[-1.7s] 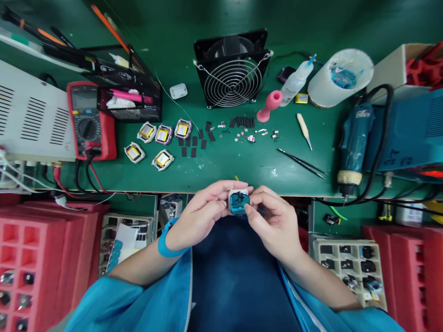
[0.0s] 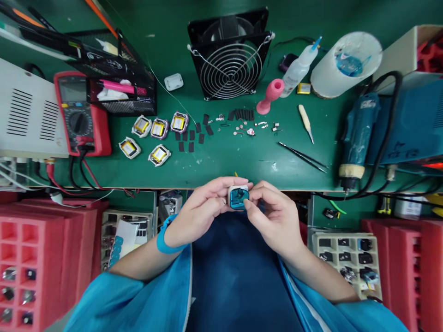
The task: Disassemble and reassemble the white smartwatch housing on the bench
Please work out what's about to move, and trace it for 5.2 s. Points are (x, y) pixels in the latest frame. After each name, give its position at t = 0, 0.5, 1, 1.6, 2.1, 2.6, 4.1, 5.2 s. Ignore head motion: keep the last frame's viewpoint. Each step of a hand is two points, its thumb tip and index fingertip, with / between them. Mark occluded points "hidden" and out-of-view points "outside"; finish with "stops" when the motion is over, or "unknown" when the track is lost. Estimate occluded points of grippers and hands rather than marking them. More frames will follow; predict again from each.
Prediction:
white smartwatch housing with attached battery: (238, 197) (238, 197) (238, 197) (237, 196) (237, 196) (236, 192) (223, 197) (226, 195)
blue protective film: (239, 199) (239, 198) (239, 198) (238, 198) (238, 198) (238, 197) (223, 196) (226, 196)
left hand: (230, 201)/(248, 183) (230, 201)/(247, 183) (231, 201)/(247, 183) (230, 201)/(246, 183) (234, 201)/(248, 183) (237, 193)/(243, 184) (233, 193)/(232, 191) (237, 205)/(235, 185)
right hand: (247, 200)/(247, 211) (247, 200)/(248, 211) (247, 201)/(247, 210) (247, 201)/(246, 210) (246, 201)/(245, 209) (244, 200)/(241, 208) (241, 205)/(230, 192) (242, 201)/(230, 188)

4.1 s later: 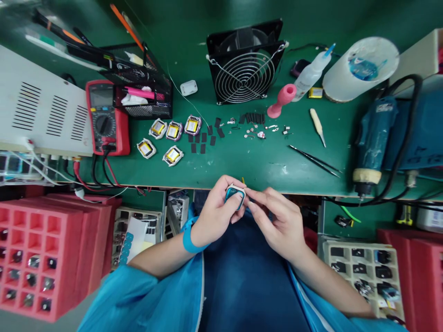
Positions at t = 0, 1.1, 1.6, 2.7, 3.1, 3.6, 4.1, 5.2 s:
white smartwatch housing with attached battery: (235, 196) (237, 195) (238, 197) (230, 189) (223, 189) (228, 195) (236, 195) (244, 207)
blue protective film: (234, 196) (236, 196) (238, 198) (229, 190) (222, 190) (227, 197) (236, 196) (243, 211)
black tweezers: (314, 160) (314, 160) (314, 160) (314, 160) (309, 165) (327, 171) (329, 204) (310, 228)
left hand: (245, 192)/(243, 191) (248, 205)/(246, 185) (227, 183)/(251, 181) (240, 193)/(242, 175) (237, 196)/(235, 178) (231, 190)/(241, 181) (246, 202)/(250, 183) (233, 187)/(263, 195)
right hand: (252, 204)/(241, 192) (252, 201)/(242, 188) (245, 201)/(246, 195) (271, 180)/(269, 172) (308, 165)/(311, 172) (295, 173)/(301, 170) (289, 197)/(290, 195) (261, 218)/(262, 216)

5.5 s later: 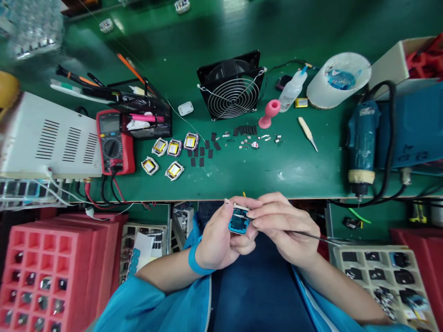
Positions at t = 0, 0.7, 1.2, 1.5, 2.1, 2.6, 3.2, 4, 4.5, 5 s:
white smartwatch housing with attached battery: (239, 219) (230, 202) (218, 182) (222, 176) (223, 182) (229, 187) (222, 189) (221, 189) (222, 188) (225, 192)
blue protective film: (239, 222) (240, 216) (264, 173) (351, 59) hidden hidden hidden hidden hidden hidden
black tweezers: (293, 231) (295, 222) (313, 178) (429, 41) (336, 136) (289, 167) (289, 167) (289, 167) (289, 167) (299, 167)
left hand: (230, 198)/(256, 206) (224, 190)/(241, 182) (215, 184)/(216, 160) (228, 181)/(229, 163) (227, 187)/(228, 171) (230, 195)/(232, 180) (227, 200)/(225, 173) (223, 196)/(225, 171) (226, 195)/(225, 171) (227, 198)/(230, 174)
right hand: (260, 228)/(255, 226) (272, 229)/(267, 226) (297, 174)/(298, 174) (404, 20)/(382, 50) (328, 127)/(319, 145) (264, 176)/(248, 170) (241, 190)/(230, 186) (233, 196)/(222, 191) (247, 192)/(245, 194) (295, 169)/(302, 174)

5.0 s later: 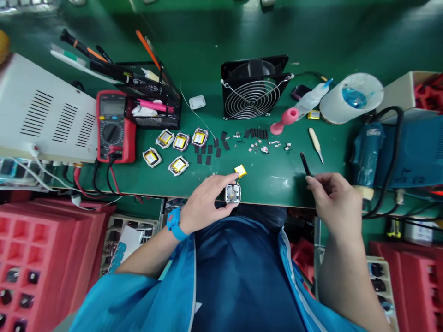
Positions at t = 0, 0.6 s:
black tweezers: (309, 177) (286, 189)
right hand: (304, 178)/(309, 183) (286, 191)/(285, 195)

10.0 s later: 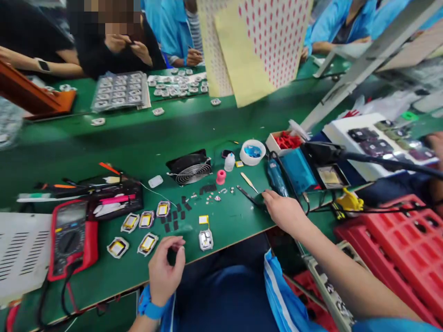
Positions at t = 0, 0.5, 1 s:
white smartwatch housing with attached battery: (206, 240) (212, 240) (220, 237)
left hand: (180, 245)/(183, 240) (212, 249)/(211, 234) (213, 235)/(215, 226)

